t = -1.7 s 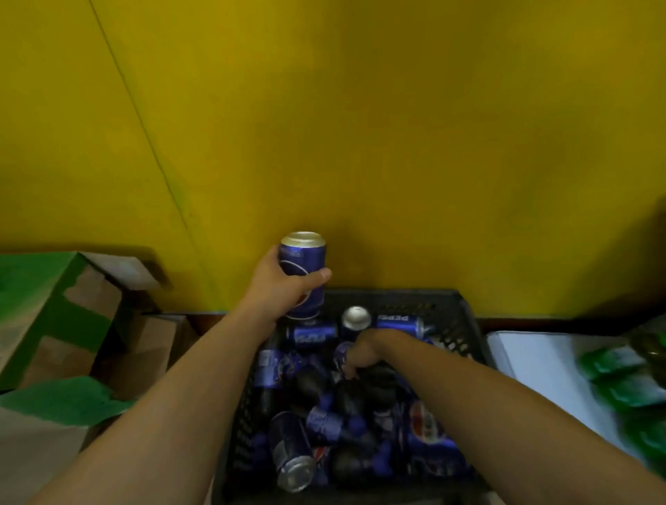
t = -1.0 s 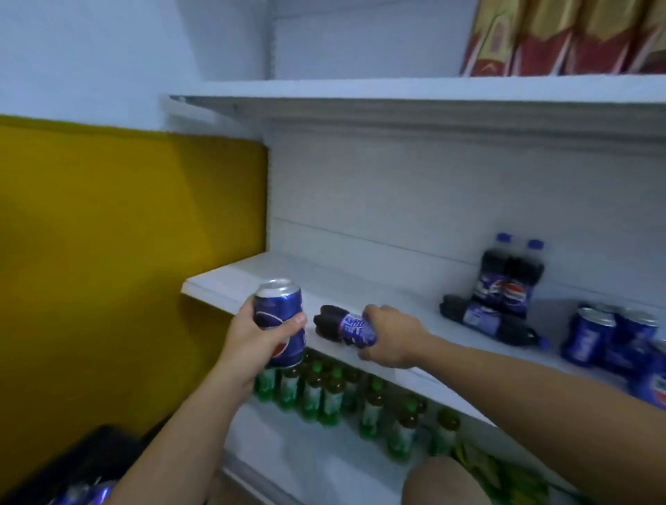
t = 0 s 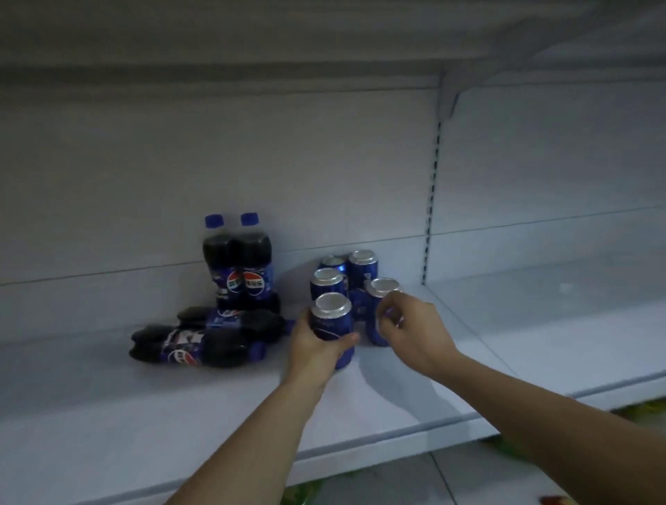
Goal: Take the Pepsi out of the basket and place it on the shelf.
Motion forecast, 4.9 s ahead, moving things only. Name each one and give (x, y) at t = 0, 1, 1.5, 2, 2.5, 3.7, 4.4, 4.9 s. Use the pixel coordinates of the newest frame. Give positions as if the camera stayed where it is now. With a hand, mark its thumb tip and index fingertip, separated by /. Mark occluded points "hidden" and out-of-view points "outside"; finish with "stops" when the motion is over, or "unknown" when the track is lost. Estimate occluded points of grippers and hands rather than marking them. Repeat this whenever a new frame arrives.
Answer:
blue Pepsi can: (332, 329) hidden hidden hidden hidden hidden hidden (356, 306)
blue Pepsi can: hidden hidden outside outside outside outside hidden (137, 445)

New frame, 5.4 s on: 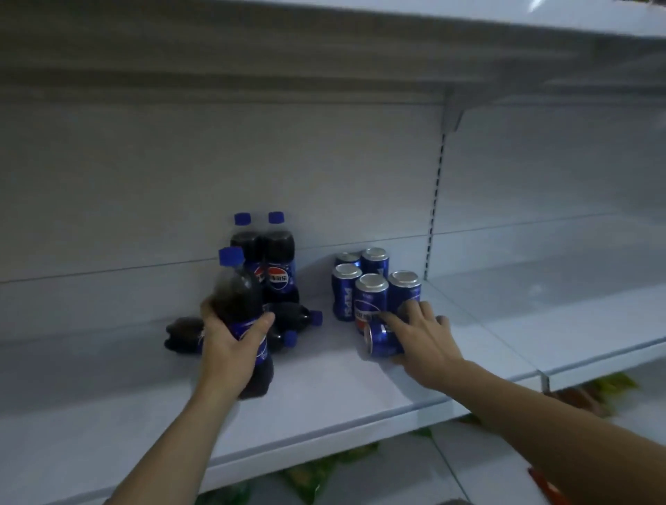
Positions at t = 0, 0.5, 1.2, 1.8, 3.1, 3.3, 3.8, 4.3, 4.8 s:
Pepsi bottle: (245, 327) (213, 316) (212, 324) stops
Pepsi bottle: hidden hidden hidden hidden hidden hidden hidden outside (164, 322)
blue Pepsi can: outside outside outside outside hidden hidden hidden (255, 364) (343, 348)
left hand: (273, 314)/(233, 290) (237, 309)/(199, 286) outside unknown
right hand: (393, 354)/(381, 309) (391, 346)/(373, 303) (92, 459)/(38, 418) unknown

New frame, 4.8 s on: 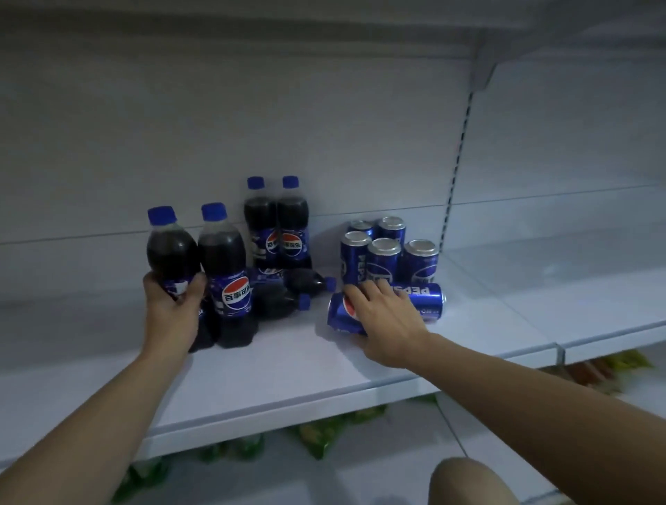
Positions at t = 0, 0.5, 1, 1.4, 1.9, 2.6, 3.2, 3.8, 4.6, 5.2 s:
blue Pepsi can: (357, 314) (346, 302) hidden hidden hidden hidden hidden hidden (352, 309) (352, 309)
Pepsi bottle: hidden hidden hidden hidden hidden hidden hidden hidden (265, 366) (300, 284)
slim blue Pepsi can: outside outside outside outside outside outside outside hidden (407, 315) (480, 274)
left hand: (200, 276)/(173, 268) (161, 295)/(143, 283) unknown
right hand: (354, 334)/(348, 286) (325, 309)/(331, 278) outside unknown

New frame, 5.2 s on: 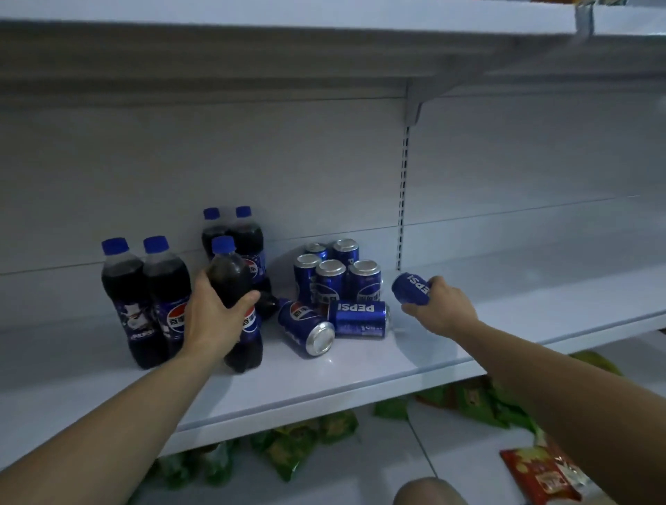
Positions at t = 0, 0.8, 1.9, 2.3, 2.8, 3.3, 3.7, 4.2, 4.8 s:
slim blue Pepsi can: (415, 291) (384, 271) hidden hidden hidden hidden hidden hidden (383, 276)
Pepsi bottle: outside outside outside outside outside outside hidden outside (98, 357)
blue Pepsi can: outside outside outside outside outside outside outside outside (265, 342)
right hand: (403, 307)/(427, 292) (389, 287)/(392, 265) outside unknown

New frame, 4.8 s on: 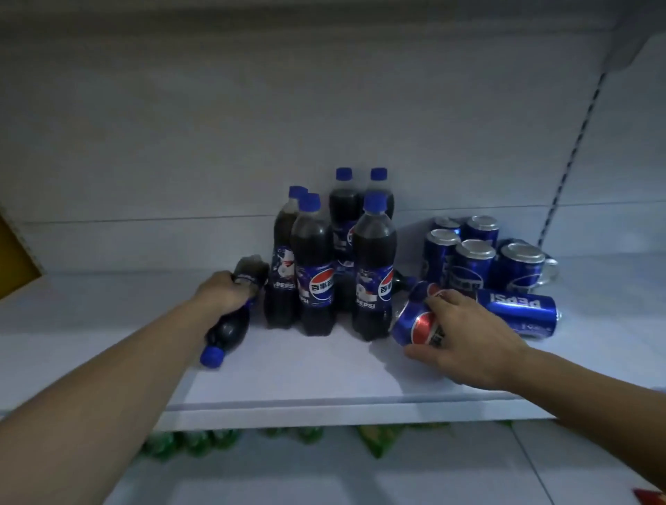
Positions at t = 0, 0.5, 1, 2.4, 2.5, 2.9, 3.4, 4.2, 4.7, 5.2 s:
Pepsi bottle: (235, 309) (250, 285) stops
blue Pepsi can: (427, 327) (421, 314) (462, 327) (576, 292) stops
left hand: (257, 291)/(244, 295) (266, 260)/(257, 267) (338, 279)/(346, 280) (499, 219)/(513, 211) (414, 218)/(435, 213) unknown
right hand: (398, 348)/(415, 310) (396, 333)/(412, 301) (439, 354)/(453, 301) (541, 234)/(541, 231) (470, 237)/(472, 236) outside unknown

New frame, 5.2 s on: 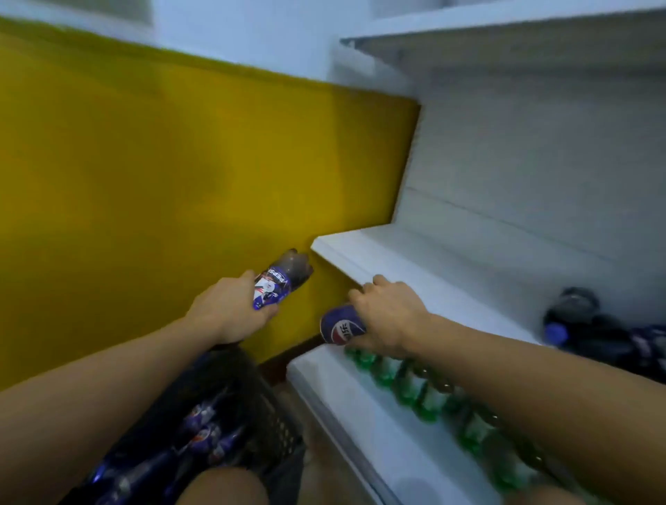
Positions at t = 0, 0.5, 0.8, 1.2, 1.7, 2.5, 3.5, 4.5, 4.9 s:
Pepsi bottle: (265, 292) (502, 300) (517, 304) (556, 301) (559, 297) (559, 297) hidden hidden hidden
blue Pepsi can: (348, 324) outside outside outside outside outside hidden hidden hidden
blue Pepsi can: hidden hidden hidden hidden hidden hidden hidden outside (158, 455)
left hand: (278, 307)/(253, 292) (547, 306)/(509, 286) (555, 310)/(525, 300) (598, 296)/(606, 288) outside outside (215, 248)/(241, 260) outside (170, 450)/(165, 443)
right hand: (344, 343)/(356, 306) outside outside outside outside outside (303, 376)/(300, 328) (191, 497)/(183, 470) (158, 487)/(161, 453)

